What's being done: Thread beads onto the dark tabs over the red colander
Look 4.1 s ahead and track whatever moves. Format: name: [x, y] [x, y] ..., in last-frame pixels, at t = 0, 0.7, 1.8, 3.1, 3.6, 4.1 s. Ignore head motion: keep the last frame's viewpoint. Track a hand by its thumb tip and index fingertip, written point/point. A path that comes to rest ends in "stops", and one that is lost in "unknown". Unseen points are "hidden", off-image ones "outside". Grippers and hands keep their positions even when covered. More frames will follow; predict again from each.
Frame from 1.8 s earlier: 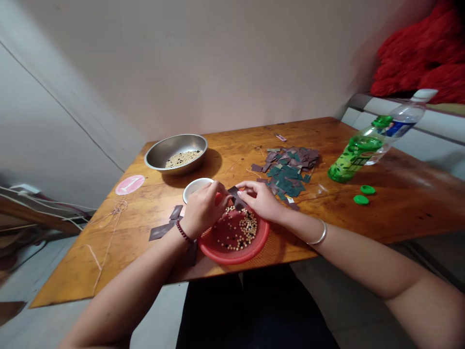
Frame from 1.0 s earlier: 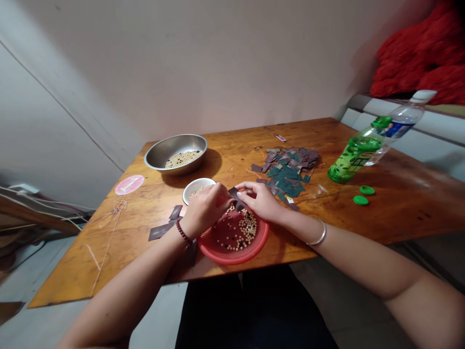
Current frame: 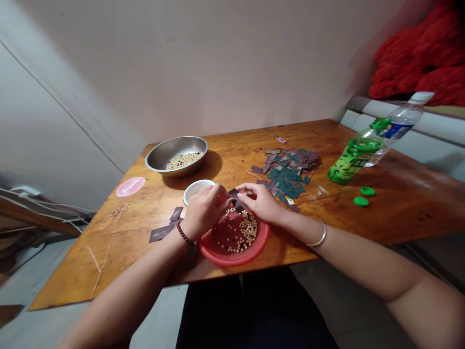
left hand: [231, 200]/[224, 199] [232, 202]/[225, 200] [227, 197]/[225, 193] [198, 189]/[188, 193] [197, 189]/[190, 194] [211, 196]/[208, 194]

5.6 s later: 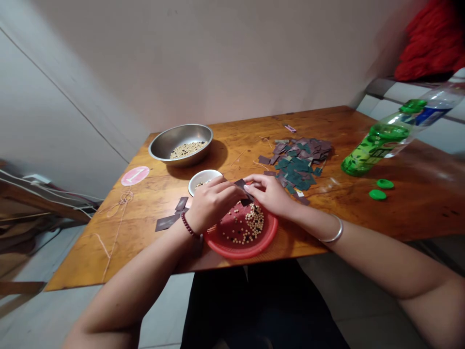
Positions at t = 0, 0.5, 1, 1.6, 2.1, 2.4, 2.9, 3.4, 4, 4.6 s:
left hand: [242, 198]/[244, 197] [242, 197]/[241, 194] [242, 195]/[240, 190] [240, 194]/[241, 190] [242, 194]/[240, 192] [243, 194]/[238, 190] [241, 196]/[237, 193] [242, 195]/[236, 190] [241, 195]/[236, 194] [239, 193]/[232, 192]

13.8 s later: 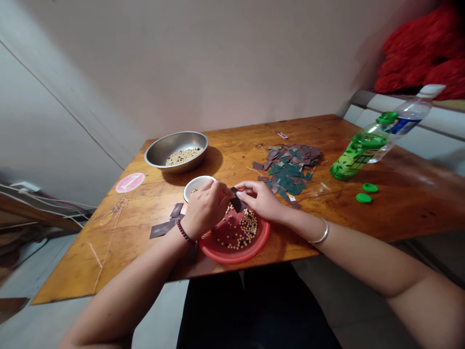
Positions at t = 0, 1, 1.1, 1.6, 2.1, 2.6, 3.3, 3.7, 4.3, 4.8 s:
left hand: [232, 197]/[226, 194] [234, 200]/[229, 195] [236, 203]/[230, 195] [200, 184]/[194, 177] [201, 192]/[200, 185] [213, 181]/[208, 181] [236, 208]/[238, 202] [237, 208]/[236, 204] [234, 208]/[239, 204] [233, 204]/[238, 191]

